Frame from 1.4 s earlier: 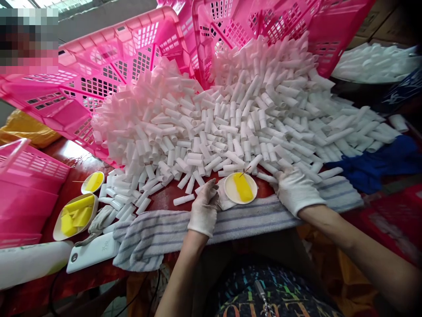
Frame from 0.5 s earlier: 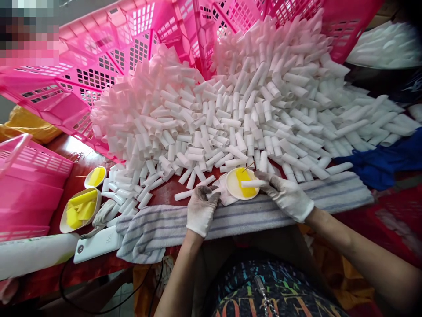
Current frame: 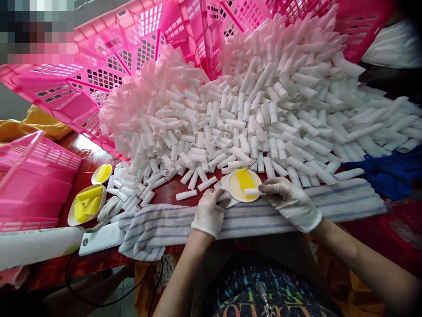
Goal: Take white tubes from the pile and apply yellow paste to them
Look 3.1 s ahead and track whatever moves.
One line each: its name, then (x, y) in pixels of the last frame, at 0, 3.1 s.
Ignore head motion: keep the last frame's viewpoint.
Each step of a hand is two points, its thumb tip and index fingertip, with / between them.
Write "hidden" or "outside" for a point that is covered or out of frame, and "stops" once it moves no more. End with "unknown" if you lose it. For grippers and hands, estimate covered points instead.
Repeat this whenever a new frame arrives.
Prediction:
left hand: (226, 200)/(226, 191) (194, 174)/(183, 171)

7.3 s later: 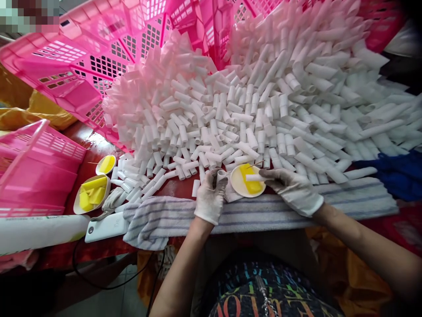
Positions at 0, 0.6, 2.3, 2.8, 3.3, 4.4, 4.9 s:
short white tube: (196, 188) (196, 188) (195, 186) (221, 185) (246, 200) (231, 196) (228, 186)
white tube: hidden hidden hidden hidden hidden (275, 177) (259, 178)
left hand: (225, 176)/(220, 171) (234, 183)/(227, 177) (196, 185)/(191, 181) (223, 181)/(220, 178) (260, 200)/(254, 188) (242, 193)/(238, 187) (235, 186)/(232, 180)
right hand: (264, 180)/(260, 174) (264, 187)/(259, 175) (272, 162)/(279, 161) (257, 161)/(266, 164) unknown

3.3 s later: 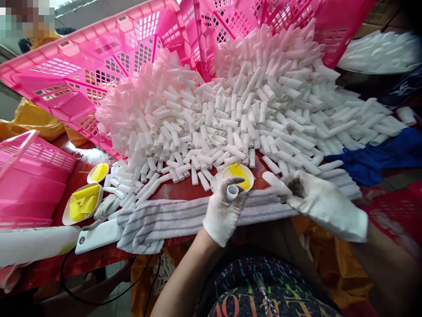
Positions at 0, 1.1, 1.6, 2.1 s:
short white tube: (232, 191) (220, 190) (218, 183) (214, 184)
white tube: hidden (258, 173) (246, 175) (245, 181)
left hand: (246, 192)/(240, 183) (230, 188)/(228, 185) (225, 184)/(222, 179) (221, 183)/(212, 182)

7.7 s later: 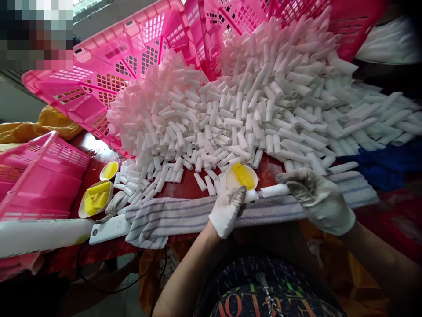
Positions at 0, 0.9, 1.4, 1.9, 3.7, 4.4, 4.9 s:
white tube: hidden hidden hidden (247, 170) (240, 188) (259, 210) hidden
short white tube: hidden hidden hidden hidden (232, 192) (254, 210) hidden
left hand: (248, 185)/(250, 200) (192, 171)/(189, 166) (189, 174)/(188, 168) (208, 177)/(207, 167) (239, 194)/(239, 186) (253, 190)/(253, 208) (191, 181)/(188, 175)

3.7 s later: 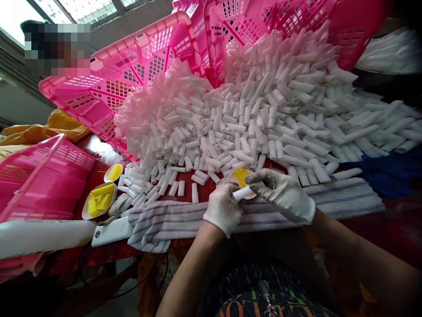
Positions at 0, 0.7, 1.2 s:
white tube: (244, 192) (263, 215) hidden
short white tube: (235, 196) (258, 214) hidden
left hand: (242, 198)/(242, 191) (256, 195)/(257, 213) (195, 185)/(192, 178)
right hand: (248, 182)/(247, 182) (261, 208)/(264, 220) (292, 221)/(281, 214)

